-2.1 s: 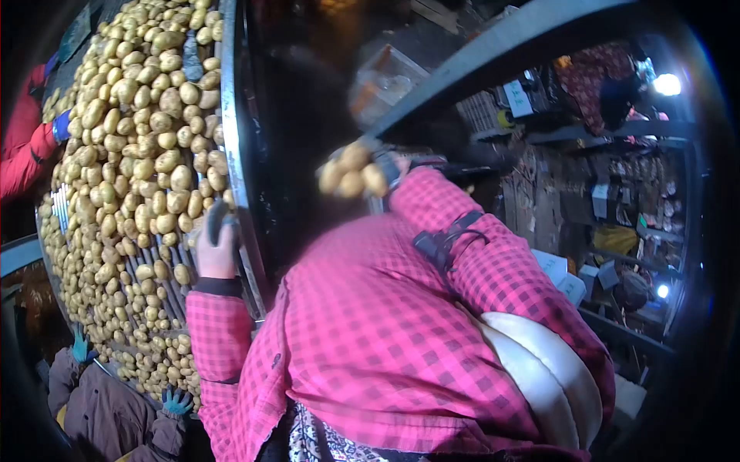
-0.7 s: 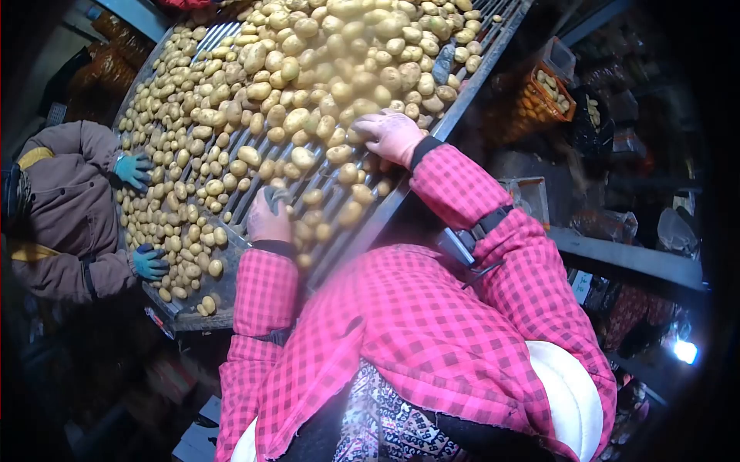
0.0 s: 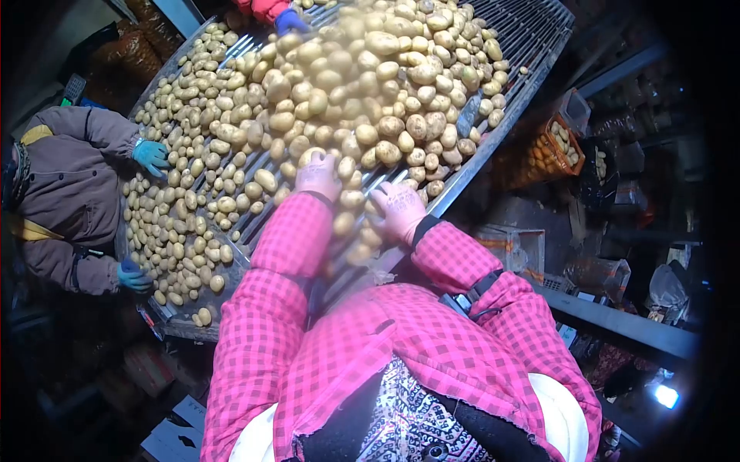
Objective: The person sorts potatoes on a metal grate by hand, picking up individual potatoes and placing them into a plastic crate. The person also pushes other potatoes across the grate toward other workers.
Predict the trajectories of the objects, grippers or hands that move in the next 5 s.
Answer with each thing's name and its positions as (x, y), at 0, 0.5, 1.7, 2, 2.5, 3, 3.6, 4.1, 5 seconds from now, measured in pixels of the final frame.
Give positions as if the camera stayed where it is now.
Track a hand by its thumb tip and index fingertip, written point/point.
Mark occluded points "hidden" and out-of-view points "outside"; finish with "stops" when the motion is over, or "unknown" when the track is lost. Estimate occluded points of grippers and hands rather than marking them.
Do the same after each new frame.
pale oval potato: hidden hidden (378, 188) (395, 193) (505, 177) (577, 186) hidden hidden hidden
left hand: (337, 181)/(332, 161) (321, 120)/(327, 106) (245, 240)/(242, 226) (346, 224)/(345, 194) (343, 224)/(337, 196) (341, 225)/(335, 196) (346, 221)/(338, 195) (344, 215)/(322, 192) (311, 181)/(311, 158)
right hand: (372, 215)/(376, 198) (370, 215)/(370, 196) (382, 186)/(374, 180) (407, 187)/(390, 184) (515, 171)/(506, 161) (584, 196)/(576, 190) (462, 138)/(457, 130) (373, 203)/(360, 180) (387, 202)/(379, 201)

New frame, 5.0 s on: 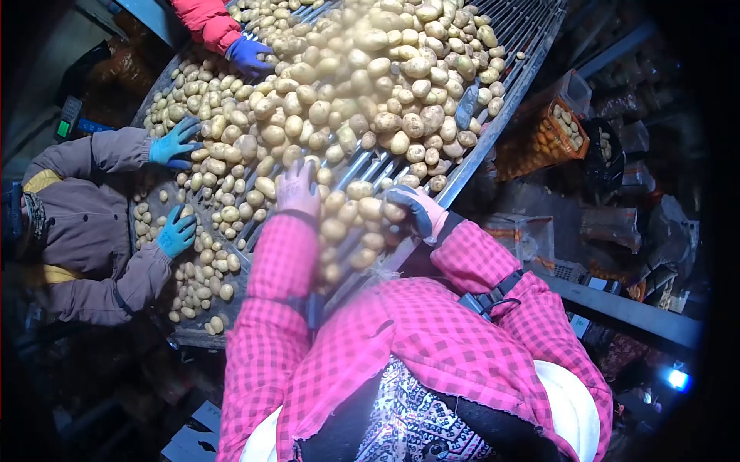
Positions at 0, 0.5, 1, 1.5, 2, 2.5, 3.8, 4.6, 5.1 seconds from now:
large yellow potato: hidden (367, 179) (523, 184) (592, 169) hidden hidden hidden hidden hidden
large yellow potato: hidden hidden hidden hidden hidden hidden (242, 194) (313, 179) (447, 142)
left hand: (311, 185)/(309, 162) (356, 185)/(351, 169) (329, 196)/(319, 177) (320, 191)/(312, 174) (331, 196)/(316, 177) (330, 196)/(311, 175) (268, 231)/(246, 224) (303, 186)/(306, 176) (312, 199)/(294, 177)
right hand: (389, 202)/(381, 201) (395, 188)/(379, 179) (537, 178)/(531, 176) (604, 181)/(592, 174) (456, 87)/(449, 79) (285, 87)/(289, 63) (335, 168)/(324, 144) (330, 181)/(320, 172) (444, 157)/(448, 127)

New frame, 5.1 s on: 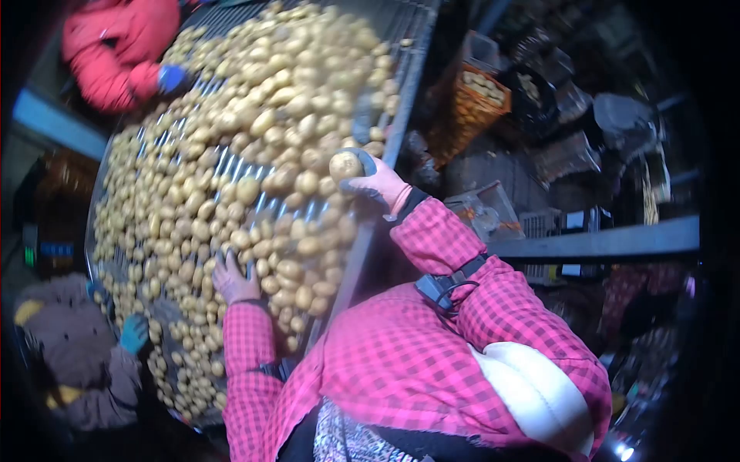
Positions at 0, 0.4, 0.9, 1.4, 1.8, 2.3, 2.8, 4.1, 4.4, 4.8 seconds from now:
large yellow potato: (345, 166) (437, 181) (489, 112) hidden hidden hidden hidden hidden hidden hidden
pair of large potatoes: hidden hidden hidden hidden hidden hidden hidden (406, 181) (456, 153) (441, 198)
smooth yellow potato: (246, 191) (246, 191) (246, 191) (246, 191) hidden hidden hidden (246, 244) (244, 246) (241, 249)
left hand: (252, 264)/(229, 249) (251, 264)/(227, 249) (249, 266)/(225, 250) (253, 264)/(229, 250) (252, 266)/(227, 249) (251, 264)/(225, 248) (247, 259)/(223, 248) (267, 240)/(239, 231) (264, 241)/(237, 234) (259, 241)/(229, 236)
right hand: (343, 183)/(339, 152) (441, 174)/(440, 171) (490, 121)/(482, 117) (404, 97)/(401, 92) (243, 189)/(237, 183) (230, 149)/(221, 131) (230, 219)/(233, 203) (432, 158)/(394, 152) (472, 140)/(453, 130) (448, 188)/(449, 193)

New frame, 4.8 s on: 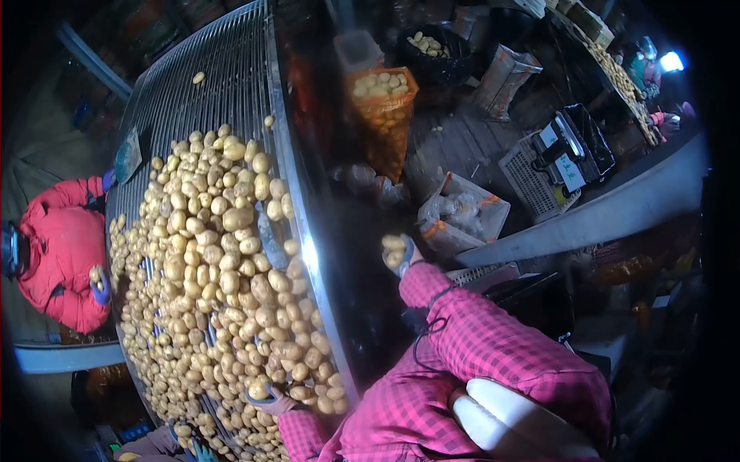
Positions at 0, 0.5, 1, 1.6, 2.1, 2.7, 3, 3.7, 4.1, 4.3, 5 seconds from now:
smooth yellow potato: (260, 389) (259, 390) (260, 387) (261, 409) outside hidden hidden hidden hidden hidden hidden
left hand: (266, 382)/(244, 389) (266, 381)/(243, 390) (267, 379)/(245, 388) (239, 439)/(239, 416) outside outside (277, 448)/(264, 448) (271, 421)/(260, 419) (271, 424)/(260, 424) (267, 426)/(261, 425) (252, 440)/(251, 426)
right hand: (395, 234)/(397, 240) (390, 101)/(375, 106) (365, 235)/(355, 243) (332, 304)/(324, 298) (315, 362)/(309, 357) (313, 364)/(307, 359) (319, 376)/(312, 373) (321, 378)/(313, 373) (288, 395)/(276, 389) (293, 395)/(279, 391) (301, 391)/(294, 391)

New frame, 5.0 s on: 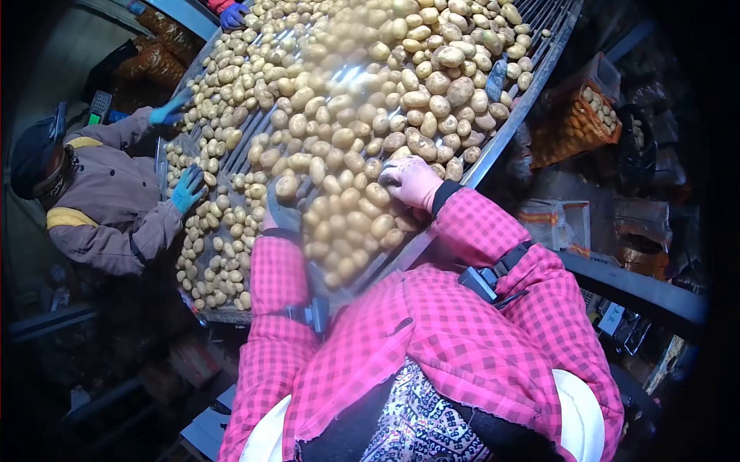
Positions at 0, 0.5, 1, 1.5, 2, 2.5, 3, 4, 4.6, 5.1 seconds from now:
handful of brownish potatoes: hidden (372, 169) (404, 182) (399, 205) (407, 206) (412, 186) (422, 198) (467, 215) (482, 219) (468, 221)
pair of brownish potatoes: hidden hidden hidden hidden hidden hidden hidden hidden (401, 160) (372, 171)
left hand: (272, 185)/(286, 173) (316, 189)/(322, 180) (278, 200)/(268, 193) (303, 186)/(300, 178) (295, 178)/(285, 160) (355, 171)/(352, 149) (308, 149)/(299, 142) (376, 147)/(380, 120) (407, 162)/(406, 161) (378, 185)/(377, 157)
right hand: (391, 187)/(383, 181) (374, 173)/(363, 156) (397, 168)/(393, 172) (386, 193)/(365, 180) (396, 196)/(379, 191) (422, 155)/(385, 169) (423, 169)/(394, 184) (474, 196)/(448, 194) (491, 193)/(464, 197) (480, 194)/(451, 191)

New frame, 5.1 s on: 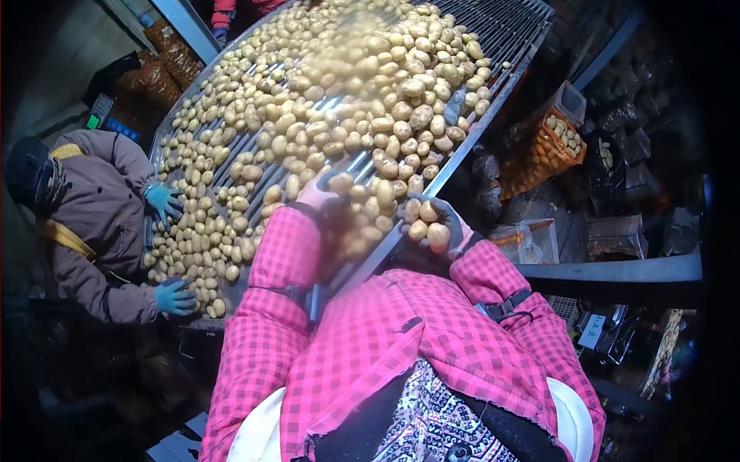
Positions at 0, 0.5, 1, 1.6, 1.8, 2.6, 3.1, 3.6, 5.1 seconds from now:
handful of brownish potatoes: (424, 223) (424, 251) (438, 265) (370, 225) (351, 228) hidden hidden hidden hidden
pair of brownish potatoes: (340, 182) (380, 198) (405, 208) (269, 250) (233, 319) hidden hidden hidden hidden
left hand: (344, 194)/(345, 171) (385, 207)/(386, 193) (405, 213)/(409, 202) (281, 260)/(266, 235) (239, 328)/(231, 320) (236, 399)/(237, 397) (300, 247)/(281, 224) (330, 236)/(321, 211) (346, 210)/(348, 190)
right hand: (433, 197)/(409, 198) (433, 226)/(410, 226) (451, 241)/(430, 236) (367, 192)/(346, 199) (336, 198)/(326, 207) (298, 254)/(296, 248) (376, 229)/(372, 202) (398, 168)/(399, 150) (387, 184)/(389, 177)

